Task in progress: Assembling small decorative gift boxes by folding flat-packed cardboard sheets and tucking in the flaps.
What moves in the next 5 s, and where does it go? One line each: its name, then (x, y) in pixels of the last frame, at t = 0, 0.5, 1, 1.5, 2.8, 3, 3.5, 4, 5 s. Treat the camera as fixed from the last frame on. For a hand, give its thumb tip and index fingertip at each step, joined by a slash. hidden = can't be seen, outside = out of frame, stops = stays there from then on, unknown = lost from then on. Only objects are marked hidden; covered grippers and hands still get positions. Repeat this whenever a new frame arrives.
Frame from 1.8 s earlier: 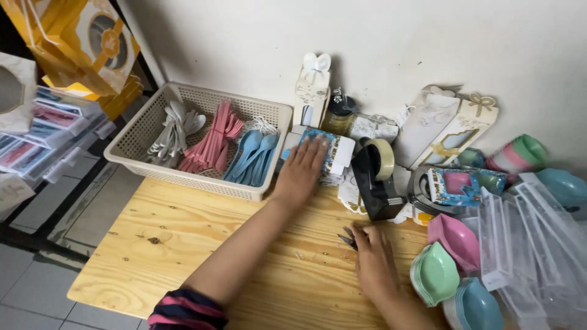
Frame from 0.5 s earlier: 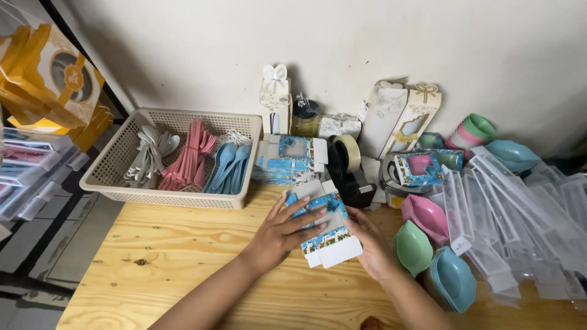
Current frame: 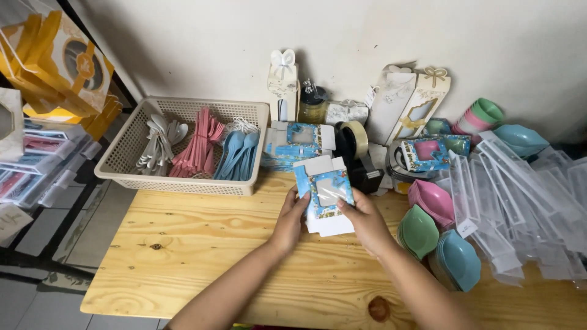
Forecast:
blue patterned window gift box: (326, 195) (320, 200) (322, 207) (325, 204) (340, 201) (332, 208) (324, 207) (324, 210) (321, 222)
left hand: (308, 193)/(306, 181) (322, 204)/(311, 185) (313, 204)/(320, 191) (314, 198)/(318, 186) (321, 218)/(316, 179) (318, 214)/(312, 179) (318, 213)/(299, 176) (316, 213)/(311, 181) (315, 206)/(307, 195)
right hand: (336, 200)/(335, 181) (328, 208)/(329, 189) (346, 205)/(337, 189) (341, 201)/(336, 189) (348, 209)/(366, 186) (340, 211)/(359, 182) (335, 216)/(357, 179) (334, 215)/(350, 181) (330, 215)/(334, 190)

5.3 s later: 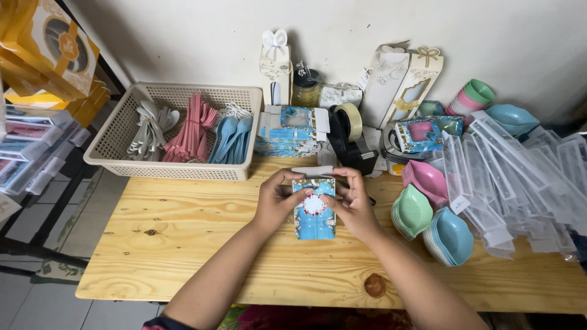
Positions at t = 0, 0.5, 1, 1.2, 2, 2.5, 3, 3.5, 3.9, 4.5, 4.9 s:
blue patterned window gift box: (314, 207) (314, 208) (315, 210) (314, 212) (302, 220) (304, 208) (312, 189) stops
left hand: (309, 191)/(302, 179) (312, 189)/(305, 174) (314, 190)/(308, 176) (311, 186)/(306, 179) (312, 191)/(296, 172) (311, 192)/(305, 177) (322, 206)/(308, 164) (320, 203)/(317, 172) (320, 205)/(328, 188) (321, 205)/(326, 195) (322, 204)/(326, 195)
right hand: (324, 198)/(334, 174) (324, 198)/(328, 176) (323, 199)/(329, 179) (322, 200)/(326, 184) (324, 197)/(331, 195) (320, 198)/(331, 198) (328, 189)/(339, 190) (334, 187)/(334, 170) (334, 188)/(335, 175) stops

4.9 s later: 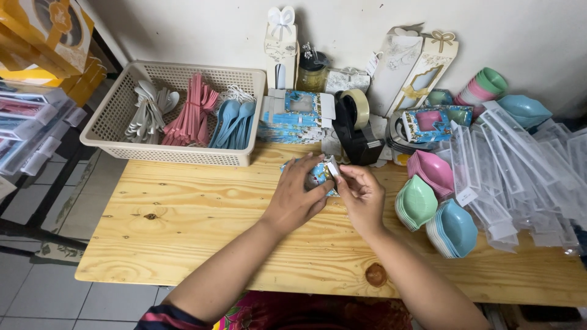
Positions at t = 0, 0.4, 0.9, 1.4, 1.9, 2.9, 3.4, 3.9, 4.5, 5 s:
blue patterned window gift box: (317, 176) (318, 174) (316, 174) (317, 174) (317, 174) (320, 176) (316, 176) (319, 171) (316, 160) (315, 161)
left hand: (327, 192)/(331, 184) (329, 190)/(335, 183) (325, 190)/(329, 178) (324, 191)/(328, 178) (328, 191)/(310, 176) (333, 199)/(314, 198) (329, 193)/(306, 191) (327, 189)/(300, 182) (299, 168)/(311, 167) (318, 184)/(315, 169)
right hand: (338, 178)/(342, 166) (339, 180)/(342, 173) (334, 184)/(335, 171) (336, 186)/(335, 170) (319, 192)/(331, 170) (325, 188)/(329, 171) (329, 193)/(336, 166) (330, 184)/(335, 165) (332, 183)/(319, 180) (331, 180)/(345, 155)

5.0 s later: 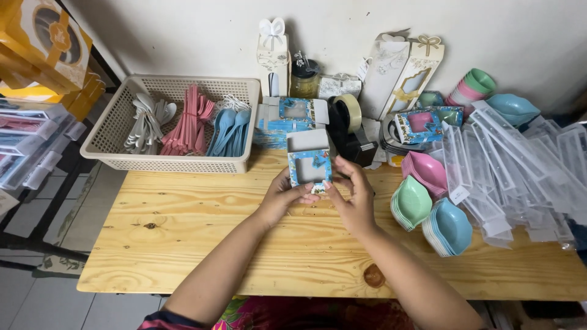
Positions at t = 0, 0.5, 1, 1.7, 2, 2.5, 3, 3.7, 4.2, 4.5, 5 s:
green leaf-shaped dish: (414, 201) (414, 201) (414, 201) (410, 193) (409, 180) (354, 146) (350, 151) (342, 149) (335, 160) (325, 167) (314, 171)
left hand: (313, 186)/(310, 172) (311, 182)/(303, 165) (304, 175)/(289, 164) (302, 173)/(286, 163) (302, 173)/(286, 161) (301, 173)/(281, 158) (295, 168)/(291, 165) (296, 167)/(294, 161) (302, 176)/(297, 166) (304, 176)/(298, 165) (307, 177)/(299, 159)
right hand: (325, 182)/(337, 157) (323, 182)/(329, 174) (397, 201)/(424, 195) (400, 203)/(425, 191) (395, 196)/(431, 161) (359, 147)/(374, 140) (367, 146)/(374, 138) (360, 150)/(369, 148) (354, 151)/(359, 150) (343, 156)/(346, 155) (329, 161)/(326, 164)

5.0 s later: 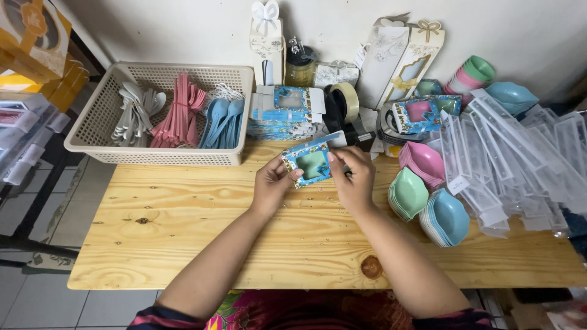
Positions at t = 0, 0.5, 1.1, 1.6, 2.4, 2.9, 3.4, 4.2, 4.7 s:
blue patterned window gift box: (309, 163) (314, 167) (314, 169) (309, 162) (311, 167) (308, 170) stops
green leaf-shaped dish: (313, 164) (317, 168) (313, 179) (308, 169) (311, 173) (308, 175) (306, 178) (301, 178) hidden
left hand: (304, 169)/(296, 150) (301, 169)/(299, 148) (308, 177)/(305, 152) (295, 167)/(291, 151) (300, 171)/(301, 151) (296, 168)/(298, 160) (296, 164)/(286, 156) (305, 172)/(292, 155) (315, 187)/(302, 148)
right hand: (327, 153)/(324, 155) (329, 152)/(328, 156) (316, 164)/(316, 165) (345, 153)/(335, 148) (323, 160)/(321, 149) (318, 164)/(324, 155) (315, 164)/(323, 158) (307, 168)/(315, 154) (310, 166)/(314, 159)

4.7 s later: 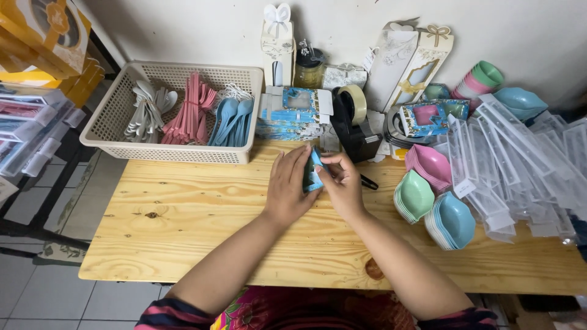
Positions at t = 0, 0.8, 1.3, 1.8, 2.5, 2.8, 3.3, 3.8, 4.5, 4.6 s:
blue patterned window gift box: (312, 171) (316, 172) (317, 173) (312, 169) (310, 169) (315, 171) (318, 171) (317, 181) (137, 185) (139, 183)
green leaf-shaped dish: hidden hidden hidden hidden (307, 175) (315, 176) (318, 174) (317, 178) (136, 183) (137, 180)
left hand: (322, 186)/(310, 148) (329, 192)/(314, 151) (330, 194)/(315, 152) (323, 189)/(305, 146) (316, 179)/(307, 144) (310, 172)/(311, 164) (313, 177)/(314, 158) (313, 211)/(310, 154) (146, 215)/(122, 172) (144, 208)/(126, 167)
right hand: (318, 166)/(321, 159) (324, 159)/(327, 154) (325, 163)/(326, 159) (322, 175)/(318, 153) (321, 170)/(310, 155) (325, 169)/(317, 153) (324, 165)/(319, 156) (326, 164)/(327, 159) (327, 164)/(323, 165) (326, 165)/(320, 169)

